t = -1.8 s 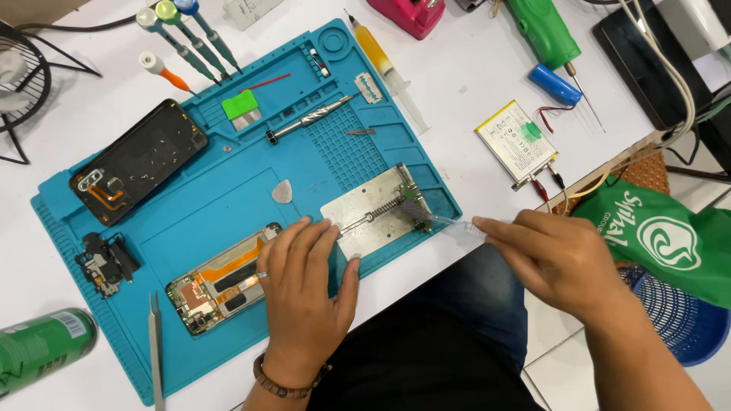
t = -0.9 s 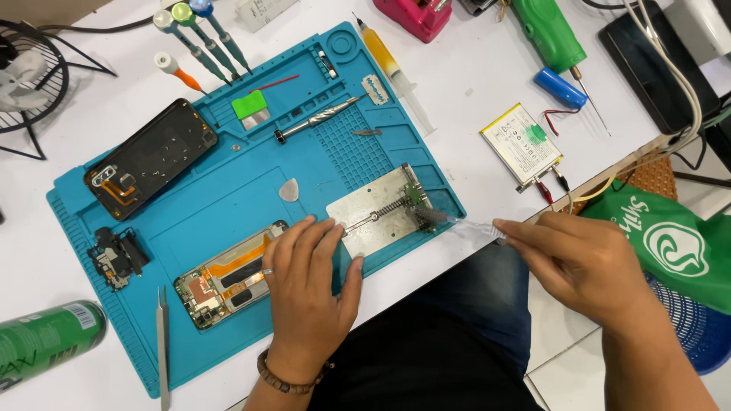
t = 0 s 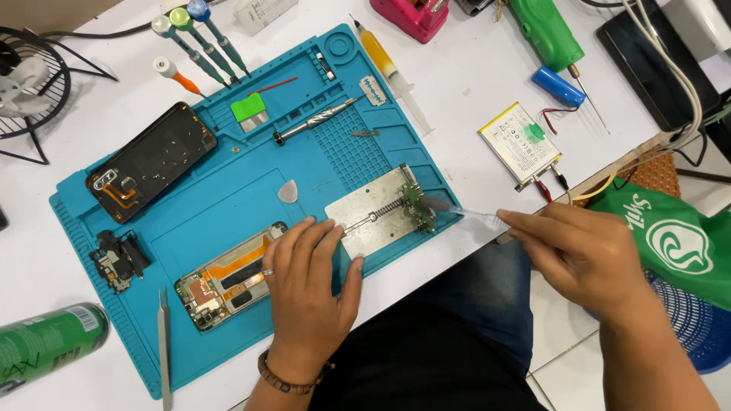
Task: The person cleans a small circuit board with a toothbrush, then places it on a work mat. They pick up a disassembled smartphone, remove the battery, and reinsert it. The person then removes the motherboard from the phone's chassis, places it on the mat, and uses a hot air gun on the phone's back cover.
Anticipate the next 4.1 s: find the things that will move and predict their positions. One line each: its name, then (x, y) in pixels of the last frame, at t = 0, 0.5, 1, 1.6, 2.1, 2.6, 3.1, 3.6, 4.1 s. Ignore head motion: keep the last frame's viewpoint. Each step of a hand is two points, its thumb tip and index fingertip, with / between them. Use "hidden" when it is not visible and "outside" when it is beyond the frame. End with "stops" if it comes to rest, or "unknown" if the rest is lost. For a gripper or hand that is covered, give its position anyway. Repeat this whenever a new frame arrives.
clear toothbrush with purple bristles: (489, 219) (490, 220) (489, 216) (475, 231) stops
right hand: (516, 231)/(503, 214) (515, 231)/(503, 214) (515, 228)/(505, 212) (497, 242)/(483, 222) stops

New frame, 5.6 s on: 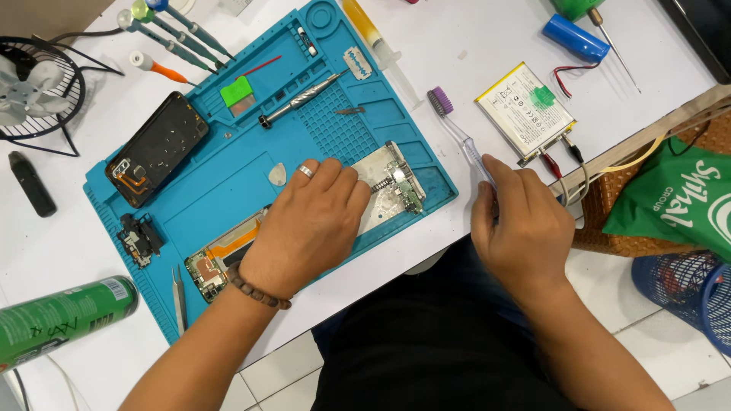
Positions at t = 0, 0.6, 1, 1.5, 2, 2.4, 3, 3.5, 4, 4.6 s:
clear toothbrush with purple bristles: (473, 154) (474, 156) (470, 158) (468, 157) (467, 158) (463, 154) (454, 151) stops
small green circuit board: (407, 191) (407, 191) (407, 191) (407, 191) (407, 191) (407, 191) (408, 199) (416, 209) (400, 258) (387, 295)
left hand: (351, 206)/(351, 200) (368, 197)/(338, 206) (385, 196)/(376, 181) (382, 192)/(376, 178) (375, 193)/(372, 188) (399, 224)/(372, 166) (409, 214)/(401, 164) (400, 220)/(409, 194) (368, 255)/(370, 254) (342, 314)/(341, 287)
right hand: (490, 179)/(489, 160) (492, 183)/(490, 162) (486, 183)/(485, 162) (482, 183)/(484, 162) (480, 184)/(483, 160) (474, 188)/(479, 159) (489, 200)/(507, 174) (421, 220)/(425, 205) (401, 268)/(411, 252) (396, 302)/(403, 277)

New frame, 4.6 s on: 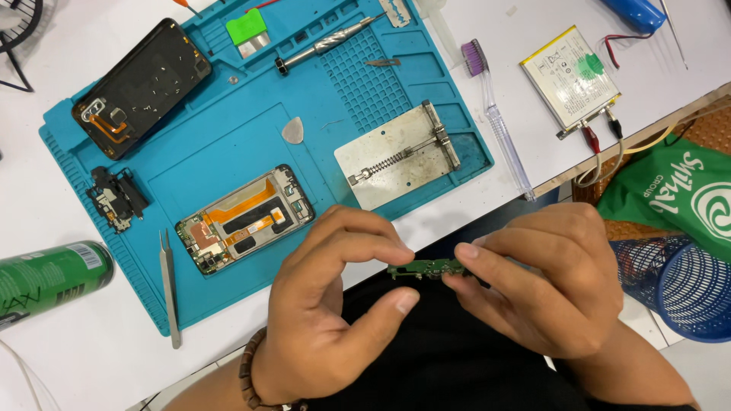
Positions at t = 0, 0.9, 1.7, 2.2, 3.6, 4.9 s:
small green circuit board: (432, 268) (434, 288) (434, 271) (427, 271) (370, 223) (238, 156)
left hand: (409, 286)/(407, 256) (408, 294)/(403, 277) (403, 276)/(402, 270) (403, 285)/(401, 262) (337, 248)/(327, 237) (357, 180)/(349, 184)
right hand: (450, 276)/(467, 248) (454, 296)/(469, 265) (455, 278)/(458, 241) (464, 265)/(466, 265) (461, 259)/(496, 215) (536, 207)/(538, 209)

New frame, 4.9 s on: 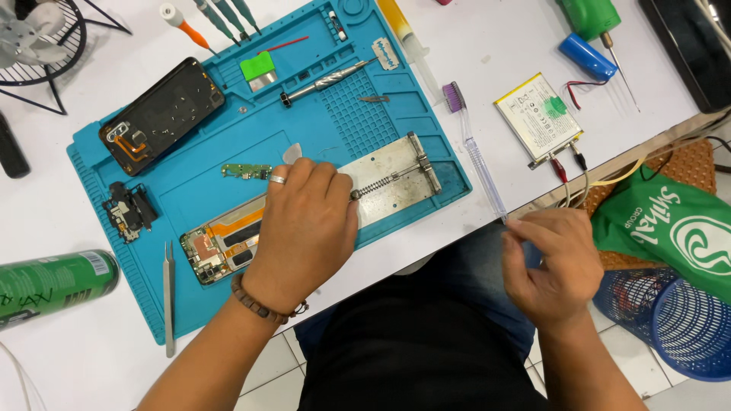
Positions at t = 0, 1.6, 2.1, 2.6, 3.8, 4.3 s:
open smartphone chassis: (234, 240) (234, 240) (234, 240) (234, 240) (229, 239) (256, 254)
left hand: (351, 198)/(343, 202) (328, 298)/(318, 282) unknown

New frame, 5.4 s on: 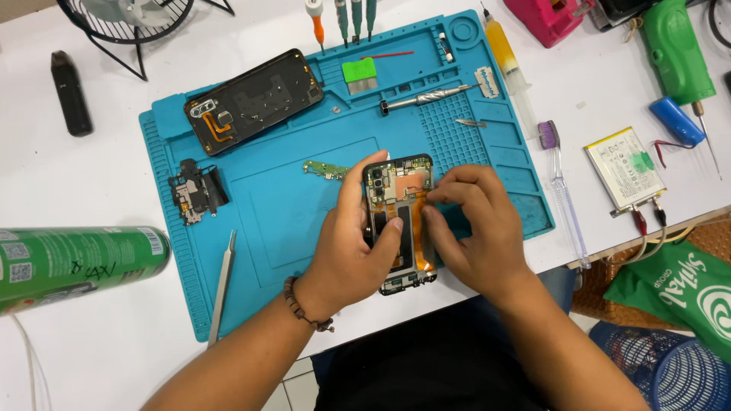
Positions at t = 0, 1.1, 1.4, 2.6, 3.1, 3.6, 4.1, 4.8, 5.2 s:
open smartphone chassis: (400, 224) (410, 242) (407, 242) (402, 230) (397, 222) (393, 219) (384, 213) (386, 224) (390, 232)
long orange flex cable: (419, 234) (425, 247) (422, 249) (420, 244) (416, 244) (429, 252) (431, 253) (241, 97) (262, 91)
left hand: (396, 212)/(386, 141) (411, 228)/(391, 154) (408, 230)/(392, 158) (401, 221)/(382, 152) (393, 217)/(369, 149) (388, 212)/(364, 148) (375, 205)/(349, 145) (375, 213)/(361, 162) (380, 212)/(360, 162)
right hand: (429, 203)/(433, 196) (444, 210)/(447, 204) (438, 209)/(442, 208) (433, 212)/(438, 210) (425, 235)/(437, 236) (431, 245)/(439, 234) (470, 229)/(474, 232) (262, 59)/(253, 63) (306, 128)/(307, 108)

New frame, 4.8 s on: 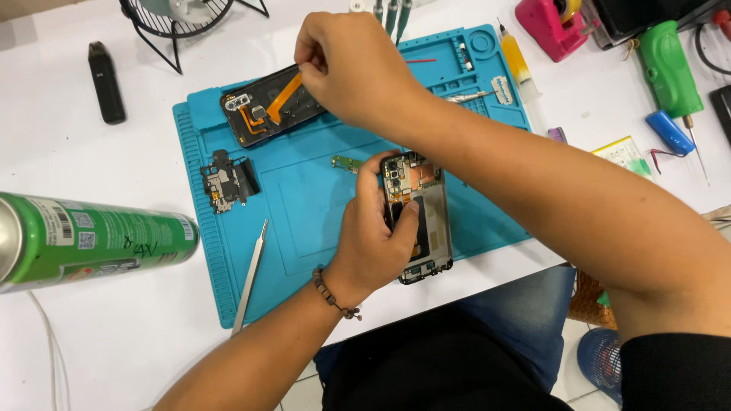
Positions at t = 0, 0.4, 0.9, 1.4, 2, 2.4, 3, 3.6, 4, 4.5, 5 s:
open smartphone chassis: (417, 217) (420, 224) (428, 208) (434, 202) (439, 190) (440, 194) (450, 192) (450, 201) (451, 194) (449, 196) (454, 211)
long orange flex cable: (286, 96) (303, 92) stops
left hand: (413, 203)/(399, 157) (416, 203)/(395, 158) (418, 207)/(400, 150) (429, 209)/(397, 148) (429, 212)/(397, 152) (426, 209)/(402, 151) (427, 210)/(406, 154) (420, 211)/(390, 152) (428, 210)/(396, 144) (435, 208)/(403, 144) (438, 220)/(419, 146)
right hand: (313, 62)/(306, 64) (366, 119)/(365, 102) (476, 214)/(486, 184) (433, 253)/(471, 180) (438, 235)/(476, 172) (443, 237)/(474, 179) (453, 236)/(485, 180) (469, 237)/(486, 182) (452, 236)/(488, 178) (452, 230)/(479, 183) (453, 196)/(452, 191)

